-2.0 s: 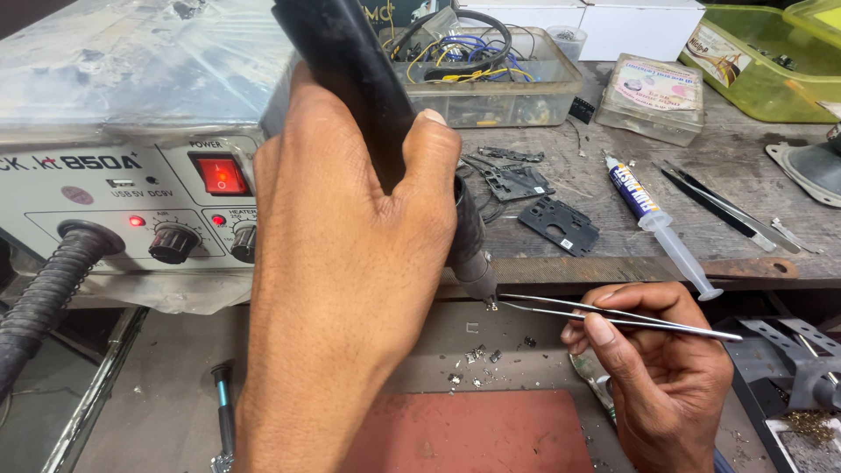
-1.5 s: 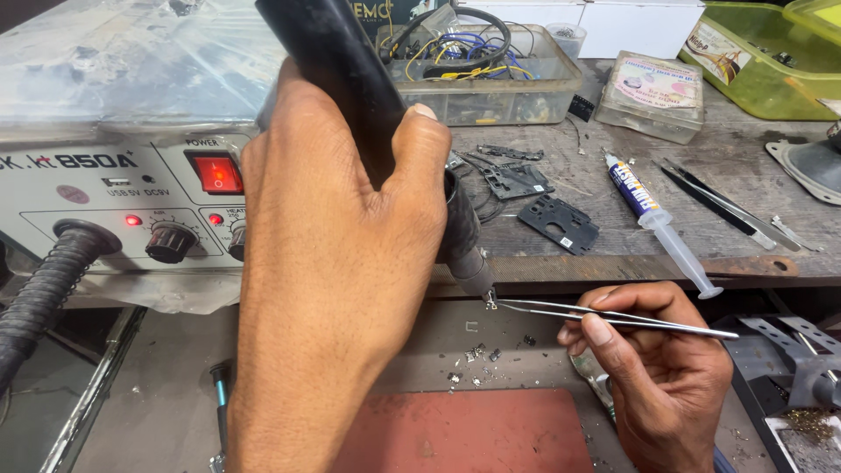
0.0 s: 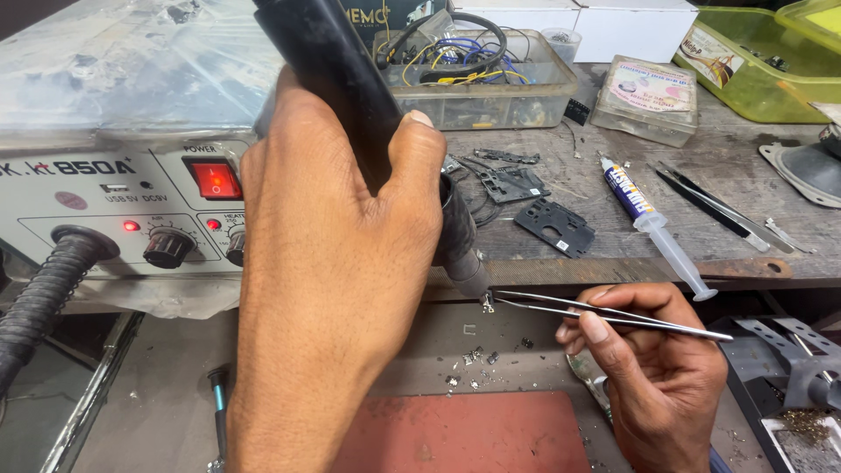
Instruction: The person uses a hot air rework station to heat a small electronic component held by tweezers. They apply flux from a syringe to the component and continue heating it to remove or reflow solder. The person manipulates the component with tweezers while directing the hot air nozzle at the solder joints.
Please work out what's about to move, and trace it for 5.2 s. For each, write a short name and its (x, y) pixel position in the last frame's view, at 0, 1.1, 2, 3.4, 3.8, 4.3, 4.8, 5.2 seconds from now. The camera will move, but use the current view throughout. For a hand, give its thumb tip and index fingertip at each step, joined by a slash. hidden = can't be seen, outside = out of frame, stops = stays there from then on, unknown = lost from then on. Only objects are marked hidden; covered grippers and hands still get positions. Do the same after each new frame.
silver and black metal tweezers: (612, 315) (607, 314) (611, 313) (614, 314) (615, 315) (613, 310) (614, 357) (574, 390)
right hand: (594, 323)/(601, 302) (589, 322)/(592, 300) (597, 323)/(597, 299) (597, 323)/(602, 301) (597, 323)/(605, 300) (605, 311)/(604, 300) (587, 342)/(611, 333) (550, 370)/(587, 361)

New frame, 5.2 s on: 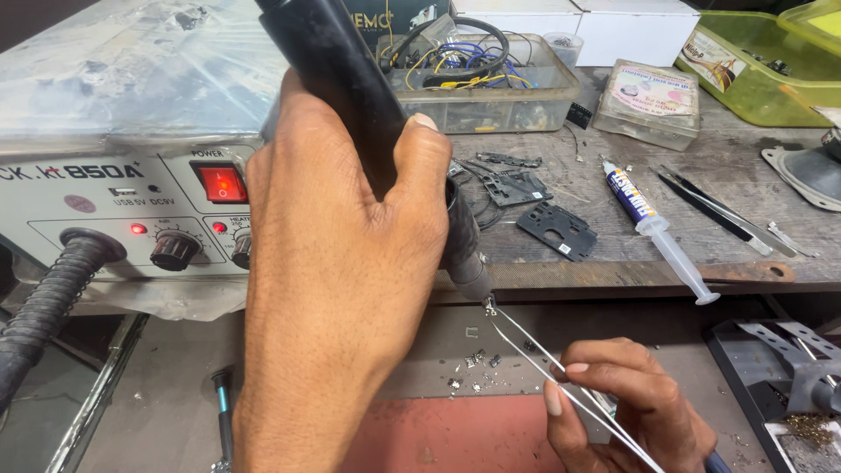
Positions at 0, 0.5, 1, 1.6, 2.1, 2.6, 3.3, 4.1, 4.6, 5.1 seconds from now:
silver and black metal tweezers: (578, 394) (619, 368) (566, 390) (542, 388) (533, 387) (532, 388) stops
right hand: (554, 375)/(591, 366) (595, 350)/(623, 346) (547, 377)/(586, 367) (523, 380)/(570, 376) (512, 384)/(556, 377) (511, 387)/(554, 378) (509, 379)/(550, 379) (507, 382)/(547, 383) stops

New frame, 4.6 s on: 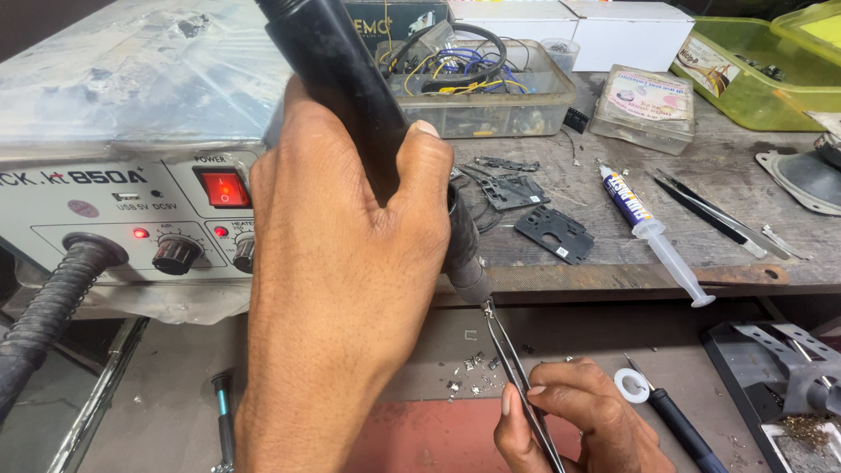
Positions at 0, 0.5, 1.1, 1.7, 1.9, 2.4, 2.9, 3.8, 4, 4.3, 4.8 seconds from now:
left hand: (420, 132)/(388, 144) (420, 127)/(388, 132) (420, 127)/(384, 131) (414, 129)/(382, 141) (420, 121)/(383, 134) (423, 120)/(385, 116) (425, 121)/(383, 117) (423, 119)/(384, 114) (425, 120)/(383, 119) (422, 123)/(386, 128) (425, 118)/(387, 117)

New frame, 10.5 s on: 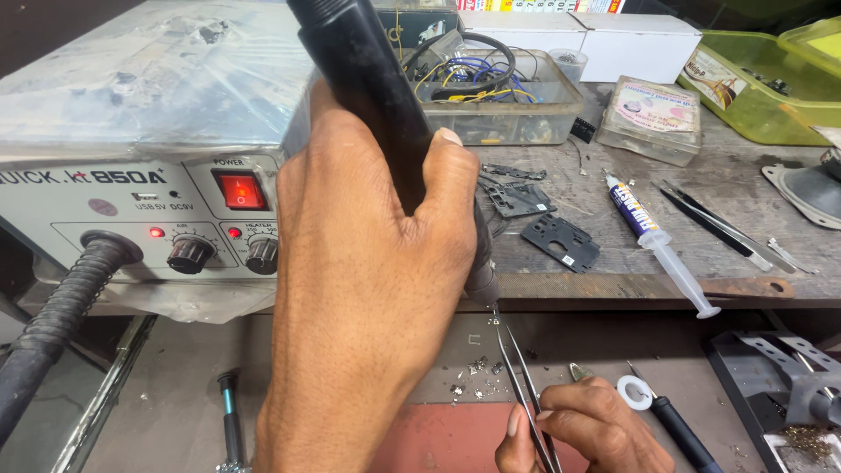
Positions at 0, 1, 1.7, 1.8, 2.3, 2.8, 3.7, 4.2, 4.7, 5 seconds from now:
black hot air gun handpiece: (405, 145) (400, 139) (400, 135) (395, 136) (396, 136) (393, 133) (382, 127) (373, 123) stops
silver and black metal tweezers: (530, 406) (539, 395) (554, 397) (553, 397) (554, 397) (578, 387) (559, 394) (578, 390) (564, 389) (578, 385)
left hand: (445, 126)/(409, 114) (442, 128)/(404, 117) (444, 124)/(401, 110) (439, 129)/(402, 114) (442, 128)/(400, 115) (440, 124)/(406, 123) (431, 121)/(389, 124) (421, 121)/(380, 99) (424, 120)/(383, 105) (422, 118)/(384, 105)
right hand: (512, 394)/(555, 407) (527, 382)/(557, 392) (540, 381)/(578, 387) (539, 382)/(578, 388) (543, 385)/(578, 395) (565, 367)/(594, 359) (547, 379)/(566, 377) (558, 369)/(581, 372) (541, 363)/(567, 369) (554, 359)/(576, 365)

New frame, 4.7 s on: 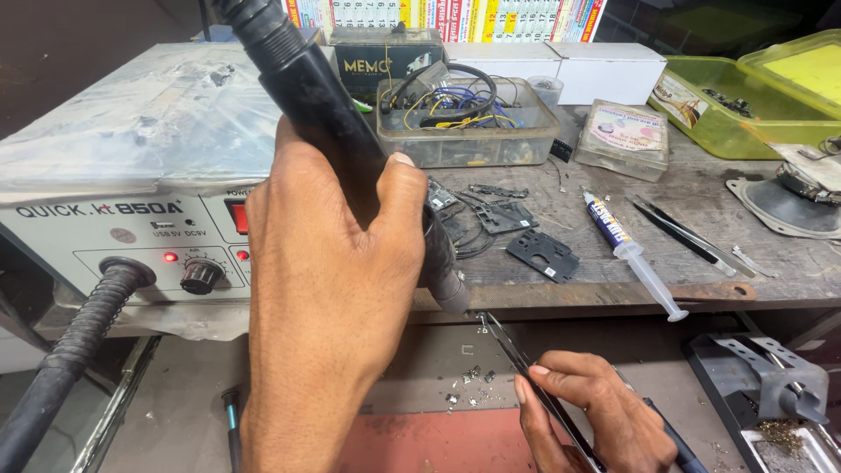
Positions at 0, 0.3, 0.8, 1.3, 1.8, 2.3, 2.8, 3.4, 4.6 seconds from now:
silver and black metal tweezers: (541, 392) (555, 388) (568, 357) (553, 322) (557, 321) (552, 312) (555, 309) (553, 308) (581, 375)
right hand: (520, 369)/(543, 373) (532, 365)/(552, 370) (541, 344)/(537, 310) (531, 329)/(529, 291) (534, 329)/(528, 294) (539, 323)/(531, 289) (537, 315)/(533, 278) (537, 321)/(525, 283) (551, 364)/(554, 345)

